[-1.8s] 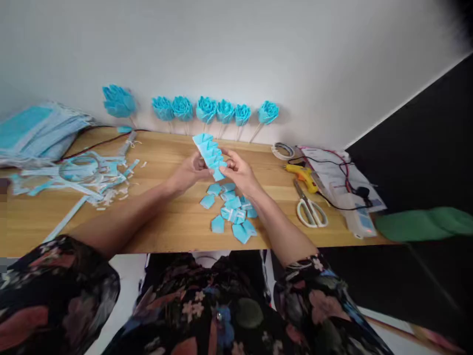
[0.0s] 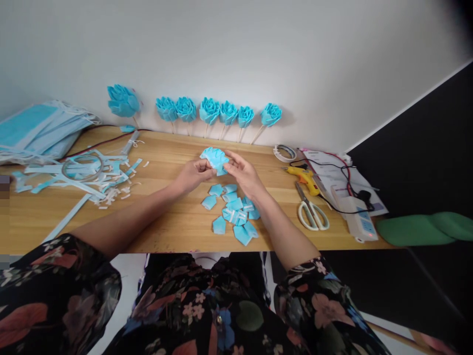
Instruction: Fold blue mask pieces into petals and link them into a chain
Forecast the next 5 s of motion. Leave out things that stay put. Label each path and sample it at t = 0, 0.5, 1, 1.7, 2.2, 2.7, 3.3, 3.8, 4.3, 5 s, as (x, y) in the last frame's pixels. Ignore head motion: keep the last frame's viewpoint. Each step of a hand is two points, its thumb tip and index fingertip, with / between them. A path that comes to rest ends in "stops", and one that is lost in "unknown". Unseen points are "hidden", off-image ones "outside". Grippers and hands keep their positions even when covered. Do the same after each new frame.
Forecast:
chain of blue folded petals: (216, 160) (217, 159) (216, 157) (215, 160) (207, 162) (201, 161) (193, 161) (186, 159) (183, 156) (183, 156)
left hand: (220, 173)/(212, 174) (221, 173)/(216, 175) (220, 172)/(217, 172) (202, 147)/(199, 154) (191, 152)/(189, 158) unknown
right hand: (223, 164)/(221, 152) (221, 167)/(222, 151) (222, 168)/(221, 149) (223, 170)/(219, 154) (230, 160)/(230, 150) (231, 160)/(228, 154) (200, 164)/(196, 150) (191, 165)/(189, 156) (211, 150)/(204, 144) (240, 190)/(230, 187)

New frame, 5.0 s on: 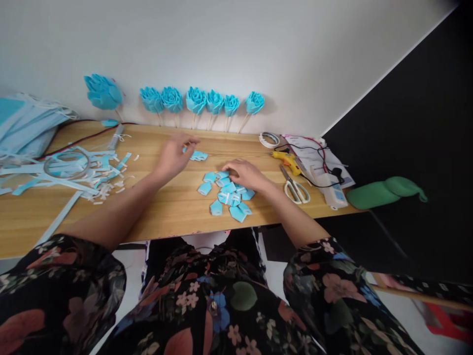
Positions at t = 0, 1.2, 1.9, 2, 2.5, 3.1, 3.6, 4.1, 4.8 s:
blue mask petal with white strips: (222, 175) (207, 150) (212, 145) (212, 145) (212, 149) (225, 141) (214, 150) (216, 154) (217, 154)
blue mask petal: (223, 182) (207, 169) (202, 153) (203, 152) (200, 150) (214, 176) (215, 188) stops
left hand: (192, 143)/(198, 142) (206, 149)/(203, 158) (206, 142)/(208, 150) (208, 145)/(207, 152) (206, 154)/(200, 159) (216, 181)/(220, 172) (213, 155)/(208, 158) (213, 153)/(209, 164) (211, 152)/(207, 163)
right hand: (233, 176)/(222, 173) (217, 158)/(213, 144) (220, 152)/(217, 154) (220, 153)/(217, 154) (218, 155)/(215, 157) (228, 143)/(231, 130) (216, 155)/(214, 138) (218, 154)/(214, 140) (218, 152)/(213, 144)

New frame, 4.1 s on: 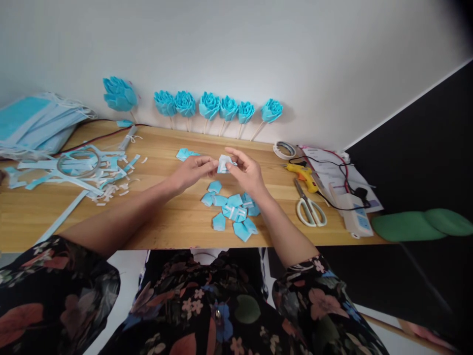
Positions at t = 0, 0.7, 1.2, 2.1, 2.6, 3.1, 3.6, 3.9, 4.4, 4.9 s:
left hand: (220, 164)/(215, 175) (218, 163)/(213, 173) (216, 158)/(210, 164) (222, 166)/(221, 170) (219, 164)/(215, 167) (220, 165)/(215, 168) (219, 160)/(212, 166) (220, 163)/(213, 169) (216, 157)/(211, 165) (219, 160)/(215, 168)
right hand: (226, 165)/(223, 149) (227, 163)/(222, 154) (228, 159)/(223, 152) (224, 166)/(223, 155) (228, 159)/(221, 153) (222, 167)/(220, 151) (222, 166)/(222, 151) (225, 163)/(223, 151) (225, 164)/(226, 153) (220, 166)/(222, 169)

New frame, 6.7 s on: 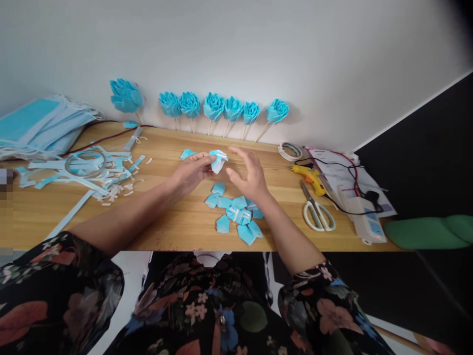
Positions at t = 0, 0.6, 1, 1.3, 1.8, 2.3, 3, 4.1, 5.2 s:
blue mask petal with white strips: (218, 161) (217, 158) (223, 159) (222, 157) (223, 158) (222, 161) (222, 166) (221, 164) (226, 169)
left hand: (217, 157)/(212, 164) (217, 155)/(212, 162) (221, 159)/(216, 167) (222, 161)/(217, 167) (223, 162)/(218, 169) (225, 165)/(219, 169) (226, 168)/(221, 171) (225, 164)/(220, 170) (226, 170)/(221, 161)
right hand: (229, 170)/(225, 150) (232, 168)/(224, 155) (223, 170)/(219, 169) (224, 166)/(224, 165) (227, 164)/(230, 156) (232, 164)/(236, 147) (230, 165)/(228, 166) (228, 167)/(225, 170) (227, 172)/(222, 158)

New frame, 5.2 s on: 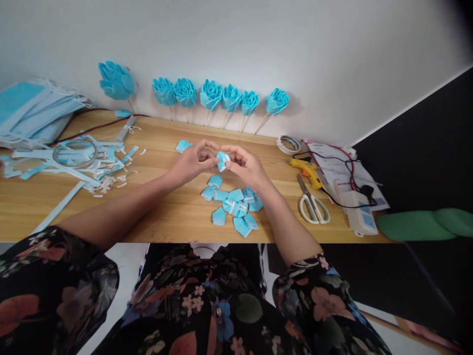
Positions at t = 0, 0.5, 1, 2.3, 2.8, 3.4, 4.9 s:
left hand: (222, 162)/(218, 153) (222, 163)/(220, 163) (220, 163)/(218, 164) (222, 164)/(221, 150) (223, 160)/(221, 153) (221, 163)/(217, 165) (220, 160)/(215, 165)
right hand: (224, 164)/(219, 150) (225, 161)/(220, 148) (224, 163)/(219, 149) (223, 164)/(217, 149) (226, 159)/(223, 140) (224, 160)/(220, 143) (221, 162)/(219, 144)

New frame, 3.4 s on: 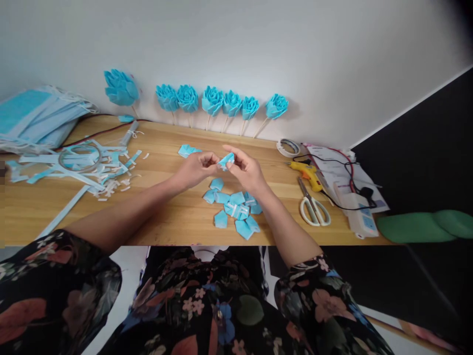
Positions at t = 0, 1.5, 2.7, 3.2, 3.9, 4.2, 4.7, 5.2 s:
right hand: (226, 163)/(221, 147) (223, 165)/(220, 148) (225, 167)/(219, 151) (258, 137)/(251, 129) (296, 153)/(290, 149) (286, 152)/(284, 150) (286, 150)/(283, 150) (291, 145)/(289, 147)

